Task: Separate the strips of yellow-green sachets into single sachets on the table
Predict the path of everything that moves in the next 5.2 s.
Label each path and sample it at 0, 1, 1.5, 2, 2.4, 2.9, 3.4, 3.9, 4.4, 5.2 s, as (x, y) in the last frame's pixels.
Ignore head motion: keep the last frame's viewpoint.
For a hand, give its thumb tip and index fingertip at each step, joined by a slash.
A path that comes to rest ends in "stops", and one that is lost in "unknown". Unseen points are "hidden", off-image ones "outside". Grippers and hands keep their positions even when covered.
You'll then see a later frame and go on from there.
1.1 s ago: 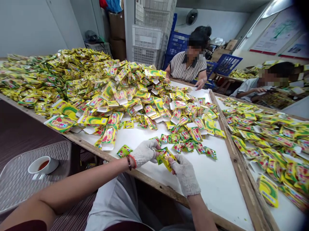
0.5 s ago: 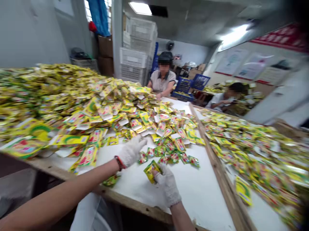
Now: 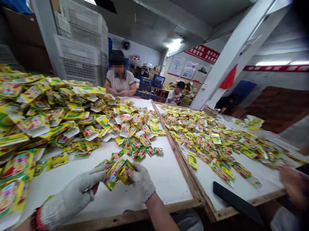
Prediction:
bunch of yellow-green sachets: (126, 171) (129, 182) (124, 179) hidden hidden hidden hidden hidden hidden hidden
small yellow watermelon-print box: (113, 174) (118, 186) (116, 184) (121, 182) hidden hidden hidden hidden hidden hidden
bunch of yellow-green sachets: hidden hidden hidden (100, 170) (100, 170) (103, 174) (106, 182) (101, 195) (128, 178) (132, 180)
small yellow watermelon-print box: hidden hidden hidden hidden hidden hidden hidden hidden (108, 175) (119, 183)
left hand: (100, 183)/(112, 171) (113, 198)/(118, 176) (113, 195)/(118, 173) (123, 190)/(122, 169) (90, 150)/(91, 145) (96, 166)/(96, 158) unknown
right hand: (127, 169)/(127, 165) (127, 181)/(128, 182) (126, 181)/(123, 180) (124, 181)/(127, 189) unknown

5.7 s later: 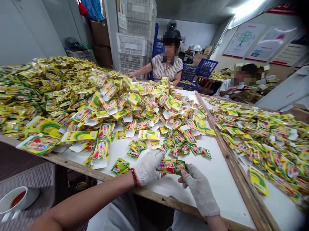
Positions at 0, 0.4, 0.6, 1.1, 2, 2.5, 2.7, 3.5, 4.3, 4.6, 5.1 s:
small yellow watermelon-print box: (167, 166) (166, 167) (166, 175) hidden hidden hidden hidden hidden hidden hidden hidden
bunch of yellow-green sachets: hidden hidden hidden hidden (157, 164) (169, 160) (175, 161) (173, 176) hidden hidden hidden
small yellow watermelon-print box: hidden hidden hidden hidden hidden (164, 144) (157, 149) (162, 172) (163, 168) (162, 172) hidden
left hand: (166, 174)/(164, 161) (159, 174)/(162, 160) (163, 183)/(164, 166) (137, 148)/(135, 140) (156, 158)/(156, 153) (165, 150)/(164, 140) (160, 153)/(155, 135) (159, 178)/(163, 162) (162, 175)/(163, 159) (164, 172)/(165, 165) (127, 132)/(125, 128)
right hand: (179, 167)/(178, 167) (174, 173)/(171, 174) (168, 176)/(171, 186) unknown

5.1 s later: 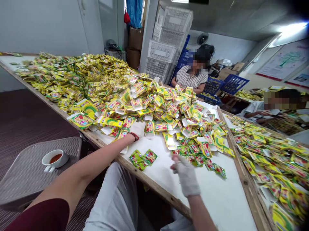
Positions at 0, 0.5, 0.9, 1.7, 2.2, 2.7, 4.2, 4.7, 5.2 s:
bunch of yellow-green sachets: hidden (160, 158) (168, 164) (172, 163) (180, 165) (177, 168) hidden hidden hidden
small yellow watermelon-print box: (150, 128) (150, 128) (150, 128) (150, 129) (159, 143) (165, 163) hidden hidden hidden
bunch of green sachets: (139, 160) (139, 160) (139, 160) (139, 160) (139, 160) (139, 160) (139, 162) (162, 164) (164, 162)
left hand: (149, 128)/(147, 124) (157, 143)/(156, 140) (166, 159)/(165, 156) (152, 136)/(159, 133) (157, 152)/(159, 142) (161, 169)/(165, 159) (143, 153)/(147, 149) (163, 143)/(161, 146) (155, 130)/(154, 130)
right hand: (177, 158)/(175, 156) (163, 156)/(162, 158) (172, 161)/(172, 163) (174, 159)/(172, 157) (186, 160)/(185, 159) (178, 162)/(175, 164) unknown

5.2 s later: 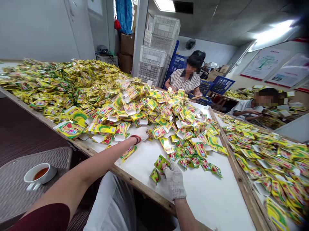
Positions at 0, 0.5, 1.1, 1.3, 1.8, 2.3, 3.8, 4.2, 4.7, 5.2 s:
bunch of green sachets: (159, 168) (163, 167) (164, 172) (163, 173) (166, 171) (168, 172) hidden hidden hidden hidden
small yellow watermelon-print box: (128, 153) (128, 153) (130, 154) (131, 152) (136, 155) (154, 171) (257, 155) hidden hidden hidden
single yellow sachet: hidden (142, 140) (142, 140) (142, 140) (142, 140) (142, 140) (142, 140) (142, 140) (142, 140) (142, 146)
left hand: (149, 135)/(148, 134) (163, 165)/(159, 164) (127, 150)/(136, 148) (137, 148)/(138, 147) (131, 157)/(139, 151) (153, 177)/(153, 164) (143, 134)/(145, 133) (142, 141)/(142, 137) (160, 174)/(154, 172) (139, 146)/(140, 143)
right hand: (162, 163)/(162, 162) (164, 161)/(165, 163) (166, 164)/(166, 162) (166, 165)/(167, 165) (168, 165)/(168, 164) (164, 166)/(165, 165) (238, 174)/(226, 171) (156, 177)/(156, 175) (158, 174)/(158, 175) (160, 174)/(159, 172)

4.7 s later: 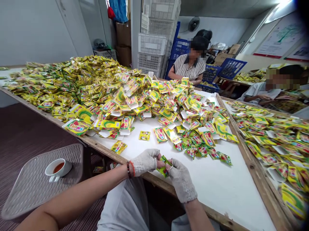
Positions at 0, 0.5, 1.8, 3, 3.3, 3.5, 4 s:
bunch of yellow-green sachets: (164, 166) (166, 166) (178, 156) (180, 164) (181, 165) hidden hidden
small yellow watermelon-print box: (160, 135) (160, 135) (167, 136) (167, 163) (170, 166) stops
left hand: (167, 164)/(160, 163) (145, 138)/(145, 136) (173, 141)/(169, 139) (163, 170)/(168, 158) (165, 174)/(170, 162) (166, 170)/(168, 158) (167, 171)/(173, 161)
right hand: (165, 164)/(165, 165) (167, 164)/(166, 162) (183, 155)/(180, 155) (186, 159)/(185, 164) (185, 158)/(181, 163) (180, 164)/(176, 160) (179, 169)/(172, 161)

